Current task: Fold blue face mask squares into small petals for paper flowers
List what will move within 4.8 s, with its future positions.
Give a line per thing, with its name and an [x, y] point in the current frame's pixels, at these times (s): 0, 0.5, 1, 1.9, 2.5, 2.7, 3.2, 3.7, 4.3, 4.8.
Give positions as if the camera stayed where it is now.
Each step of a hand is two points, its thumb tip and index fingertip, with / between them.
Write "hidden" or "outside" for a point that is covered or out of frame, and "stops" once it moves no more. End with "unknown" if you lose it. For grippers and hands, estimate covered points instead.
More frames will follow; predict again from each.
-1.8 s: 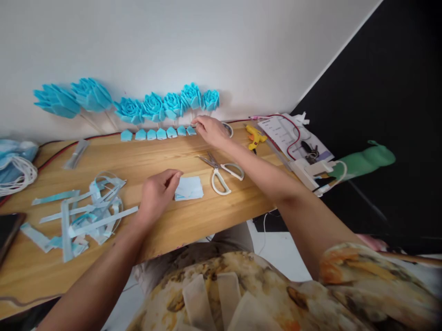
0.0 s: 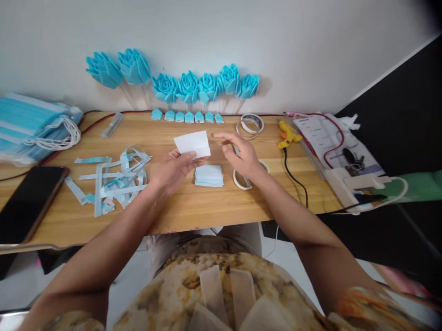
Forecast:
blue and white face mask square: [193, 144] [197, 151] [197, 152] [201, 153] [202, 156] [203, 157] [206, 150] [205, 151] [206, 152] [211, 156]
left hand: [199, 152]/[200, 142] [205, 155]/[205, 151] [204, 156]/[205, 150] [211, 158]/[211, 155] [209, 161]/[208, 150] [208, 162]/[208, 149] [207, 155]/[203, 156] [203, 155]/[199, 167] [205, 155]/[199, 168] [211, 158]/[201, 171]
right hand: [224, 147]/[211, 138] [213, 158]/[210, 159] [216, 158]/[209, 156] [214, 157]/[215, 160] [216, 154]/[210, 143] [213, 162]/[206, 145] [212, 162]/[206, 146] [211, 162]/[204, 146] [209, 165]/[204, 149] [210, 166]/[203, 153]

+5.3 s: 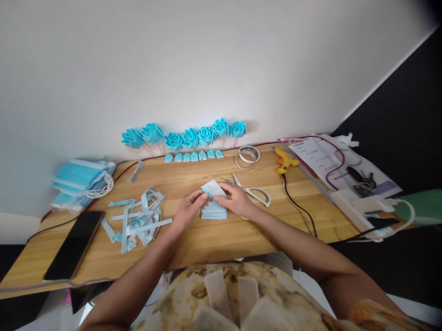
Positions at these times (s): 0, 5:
left hand: [210, 194]/[209, 202] [201, 191]/[200, 200]

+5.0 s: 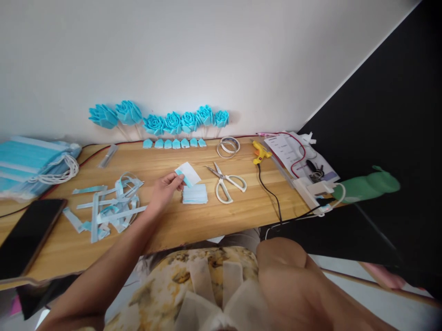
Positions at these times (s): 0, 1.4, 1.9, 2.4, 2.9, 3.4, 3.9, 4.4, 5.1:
blue and white face mask square: [187, 174] [188, 174] [186, 174] [199, 177] [184, 158] [189, 162] [190, 163] stops
left hand: [183, 176]/[182, 185] [184, 176]/[182, 186] [184, 174]/[181, 184] [197, 177]/[192, 185] [187, 163]/[184, 167] [190, 167]/[186, 177] [195, 169]/[190, 177] stops

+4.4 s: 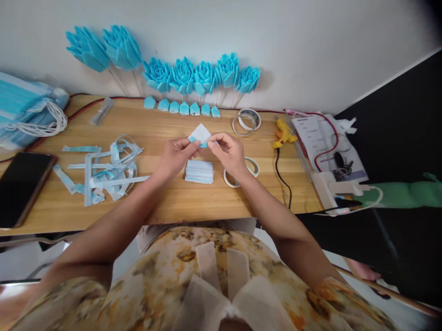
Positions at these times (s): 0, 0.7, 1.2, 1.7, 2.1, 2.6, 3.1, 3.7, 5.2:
blue and white face mask square: [200, 135] [202, 136] [205, 140] [206, 140] [204, 139] [201, 132] [200, 136] [199, 132] [207, 141]
right hand: [208, 143]/[208, 144] [205, 145]/[207, 127] [204, 146]/[202, 134] [204, 147]/[203, 139] [215, 135]/[214, 129] [203, 148]/[205, 140] [206, 147]/[203, 149] [208, 144]/[207, 144] [202, 150]/[204, 126]

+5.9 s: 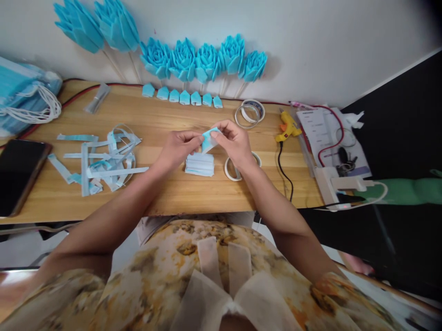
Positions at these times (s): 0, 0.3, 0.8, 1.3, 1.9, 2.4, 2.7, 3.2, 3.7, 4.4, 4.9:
blue and white face mask square: [209, 139] [206, 141] [206, 142] [206, 141] [205, 141] [211, 132] [209, 134] [211, 138] [209, 135] [203, 131] [204, 128]
right hand: [210, 133]/[210, 130] [212, 137]/[208, 136] [214, 141]/[206, 140] [216, 127]/[205, 130] [203, 139]/[207, 146] [210, 133]/[217, 141] [207, 136]/[215, 143] [210, 130]/[214, 141] [205, 137]/[215, 145] [205, 140]/[202, 140] [205, 136]/[209, 139]

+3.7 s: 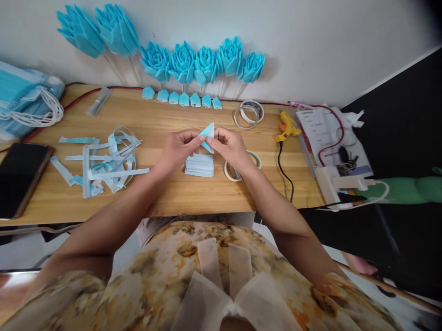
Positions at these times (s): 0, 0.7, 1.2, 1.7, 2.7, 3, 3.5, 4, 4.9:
left hand: [207, 136]/[203, 145] [203, 130]/[197, 143] [202, 133]/[199, 142] [203, 134]/[200, 143] [214, 144]/[202, 151] [210, 143]/[203, 149] [210, 139]/[202, 147] stops
right hand: [204, 138]/[215, 146] [204, 141]/[201, 141] [204, 137]/[208, 140] [205, 137]/[209, 129] [205, 138]/[205, 138] [209, 137]/[202, 137] [212, 137]/[197, 137] [217, 125]/[205, 135] [209, 135]/[212, 140]

